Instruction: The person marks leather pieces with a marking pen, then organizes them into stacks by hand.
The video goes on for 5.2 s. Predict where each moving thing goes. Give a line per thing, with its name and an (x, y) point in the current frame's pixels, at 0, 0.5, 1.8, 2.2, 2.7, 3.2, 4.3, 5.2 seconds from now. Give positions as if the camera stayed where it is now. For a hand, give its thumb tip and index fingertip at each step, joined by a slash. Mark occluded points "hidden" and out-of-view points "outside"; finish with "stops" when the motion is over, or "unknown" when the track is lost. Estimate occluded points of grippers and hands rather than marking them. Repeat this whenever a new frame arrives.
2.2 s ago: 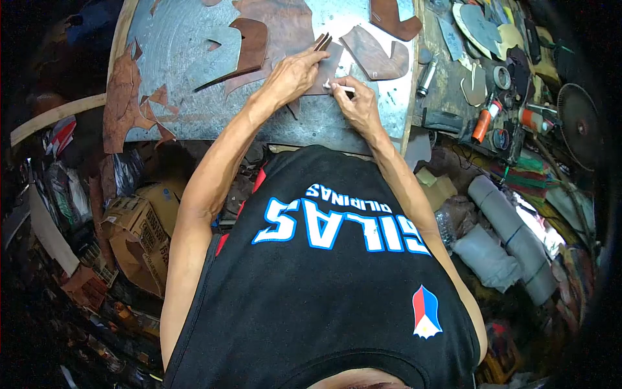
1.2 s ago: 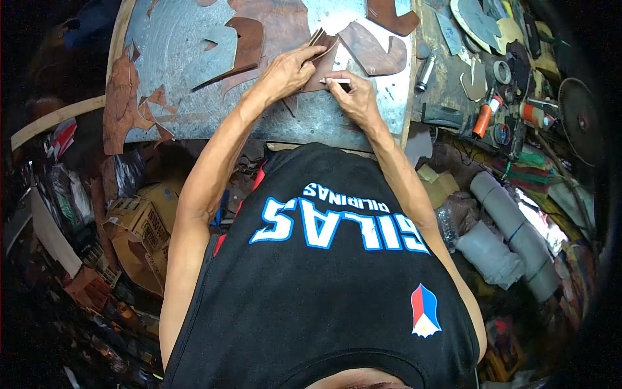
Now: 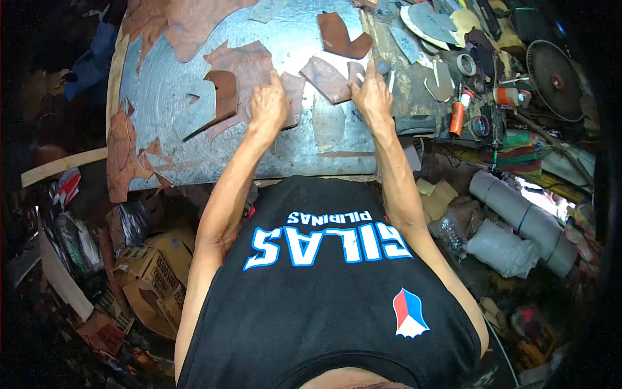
white marking pen: (362, 80) hidden (315, 138) (330, 142) (325, 135) (331, 139) (295, 156) hidden
stack of brown leather pieces: (293, 95) (284, 99) (297, 117) (318, 116) (315, 111) (292, 123) (283, 120) (292, 127)
left hand: (287, 98)/(272, 70) (296, 98)/(290, 81) (277, 125)/(293, 88) (290, 123)/(301, 105) (300, 121)/(306, 110) (284, 125)/(287, 116) (274, 123)/(276, 118) (278, 131)/(283, 123)
right hand: (353, 81)/(372, 64) (348, 65)/(360, 71) (319, 141)/(314, 114) (324, 139)/(345, 120) (317, 126)/(330, 113) (323, 133)/(320, 126) (291, 149)/(293, 145) (302, 130)/(311, 115)

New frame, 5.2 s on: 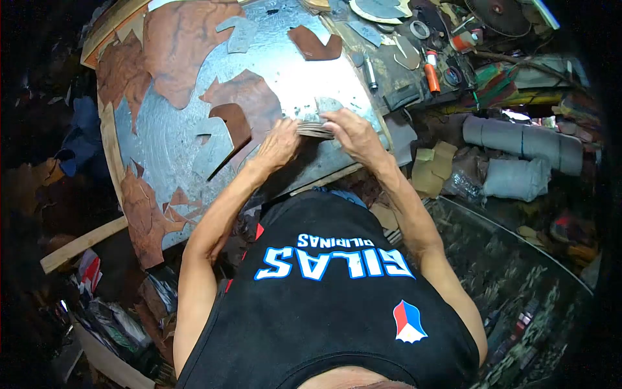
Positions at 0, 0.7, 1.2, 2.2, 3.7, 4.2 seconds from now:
white marking pen: hidden hidden hidden hidden (250, 118) (288, 100)
stack of brown leather pieces: (313, 129) (316, 46) stops
stack of brown leather pieces: (234, 124) (234, 124) (234, 124) (234, 124) (232, 131) (254, 116)
left hand: (299, 138)/(301, 131) (293, 36)/(283, 25) (300, 24)/(285, 20) (212, 75)/(206, 72) (237, 155)/(223, 145) (242, 128)/(228, 114)
right hand: (329, 125)/(329, 111) (344, 47)/(340, 44) (337, 41)/(340, 41) (365, 43)/(360, 41) (232, 121)/(242, 129) (267, 109)/(267, 106)

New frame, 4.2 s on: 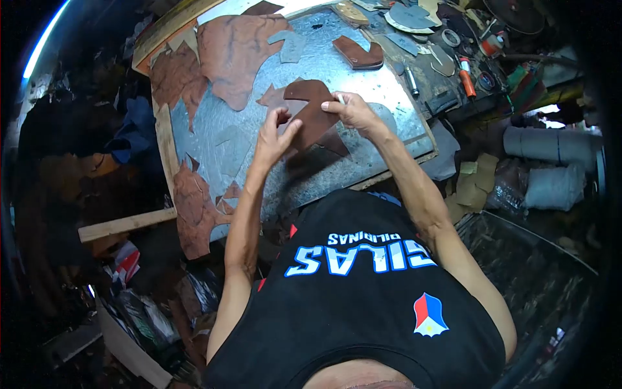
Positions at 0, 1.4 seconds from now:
white marking pen: (341, 99) (395, 129)
stack of brown leather pieces: (311, 113) (312, 136)
left hand: (300, 123)/(286, 112) (307, 117)/(326, 121)
right hand: (323, 106)/(322, 105) (380, 124)/(380, 121)

